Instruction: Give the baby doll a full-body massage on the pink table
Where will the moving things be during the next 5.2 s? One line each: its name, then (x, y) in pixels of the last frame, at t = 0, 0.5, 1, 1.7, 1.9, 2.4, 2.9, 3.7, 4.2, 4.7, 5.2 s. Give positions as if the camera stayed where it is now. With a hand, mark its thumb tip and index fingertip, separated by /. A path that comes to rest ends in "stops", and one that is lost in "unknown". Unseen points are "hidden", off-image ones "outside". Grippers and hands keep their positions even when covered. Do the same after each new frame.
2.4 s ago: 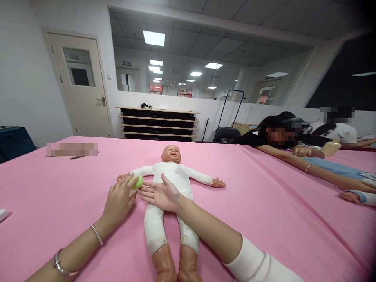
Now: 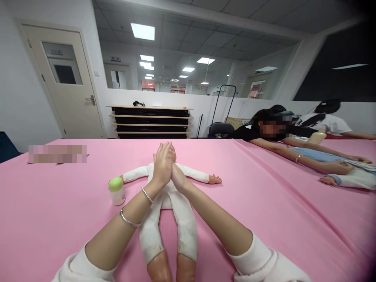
left hand: (175, 153)/(173, 142) (171, 168)/(174, 164) (170, 172)/(172, 165) (169, 176)/(169, 166) (168, 176)/(168, 167) (150, 174)/(153, 170) (164, 174)/(157, 167) (149, 177)/(153, 170) (168, 178)/(155, 170) (156, 173)/(155, 169) (170, 191)/(169, 169)
right hand: (164, 157)/(156, 148) (167, 174)/(162, 165) (165, 176)/(162, 167) (166, 178)/(163, 169) (170, 178)/(168, 168) (183, 172)/(180, 168) (168, 176)/(181, 172) (182, 174)/(183, 172) (169, 177)/(179, 172) (177, 174)/(181, 175) (166, 193)/(166, 170)

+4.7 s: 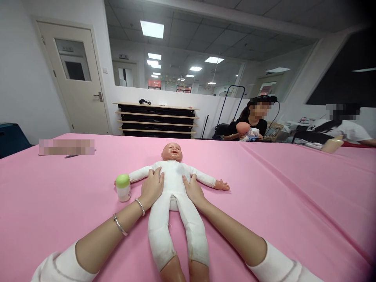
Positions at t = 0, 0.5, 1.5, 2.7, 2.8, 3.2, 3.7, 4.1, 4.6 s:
left hand: (163, 172)/(161, 168) (177, 192)/(176, 169) (175, 187)/(175, 171) (162, 173)/(166, 167) (162, 172)/(166, 166) (172, 178)/(176, 169) (158, 170)/(158, 165) (158, 171)/(159, 163) (150, 171)/(149, 165)
right hand: (184, 175)/(188, 176) (172, 194)/(173, 169) (173, 187)/(173, 170) (184, 175)/(183, 167) (184, 175)/(182, 167) (177, 180)/(170, 172) (185, 174)/(184, 166) (188, 174)/(187, 165) (197, 172)/(201, 175)

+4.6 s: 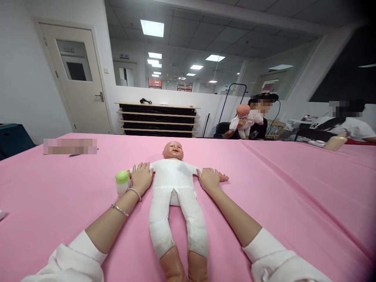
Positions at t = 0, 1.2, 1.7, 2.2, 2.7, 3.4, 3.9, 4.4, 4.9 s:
left hand: (152, 168)/(150, 163) (148, 169)/(149, 158) (161, 169)/(163, 162) (152, 166)/(149, 160) (156, 169)/(156, 163) (155, 170)/(156, 161) (149, 170)/(150, 163) (158, 168)/(160, 160) (155, 171)/(154, 163)
right hand: (198, 170)/(202, 173) (201, 167)/(203, 159) (186, 171)/(185, 163) (192, 169)/(195, 164) (190, 171)/(189, 167) (194, 171)/(191, 163) (203, 170)/(201, 170) (190, 173)/(186, 163) (193, 172)/(195, 165)

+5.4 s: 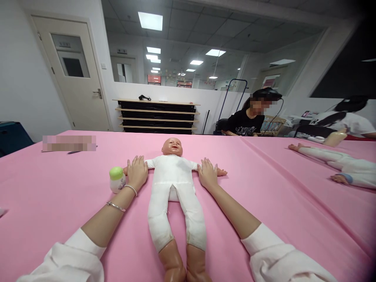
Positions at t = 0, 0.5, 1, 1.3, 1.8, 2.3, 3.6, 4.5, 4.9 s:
left hand: (146, 162)/(145, 157) (167, 172)/(170, 161) (171, 176)/(176, 167) (164, 169)/(167, 163) (162, 168)/(166, 162) (163, 168)/(166, 162) (160, 167)/(163, 161) (160, 168)/(163, 161) (158, 164)/(161, 160)
right hand: (200, 165)/(201, 161) (182, 175)/(174, 165) (178, 178)/(171, 168) (182, 173)/(176, 165) (181, 168)/(175, 161) (183, 170)/(176, 164) (184, 170)/(178, 163) (168, 265)/(151, 244) (167, 255)/(155, 249)

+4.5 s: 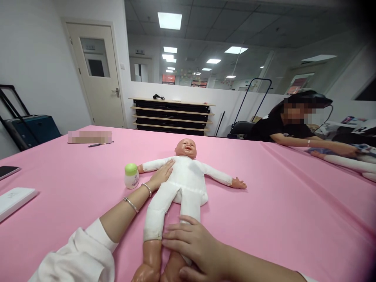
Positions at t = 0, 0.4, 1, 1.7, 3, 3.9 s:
left hand: (173, 169)/(175, 162) (171, 165)/(174, 161) (180, 212)/(187, 193) (162, 210)/(168, 190) (170, 251)/(189, 249) (170, 231)/(185, 229)
right hand: (180, 274)/(163, 247) (179, 261)/(166, 253) (179, 259)/(169, 251) (203, 219)/(201, 195) (194, 206)/(187, 188) (210, 208)/(203, 190)

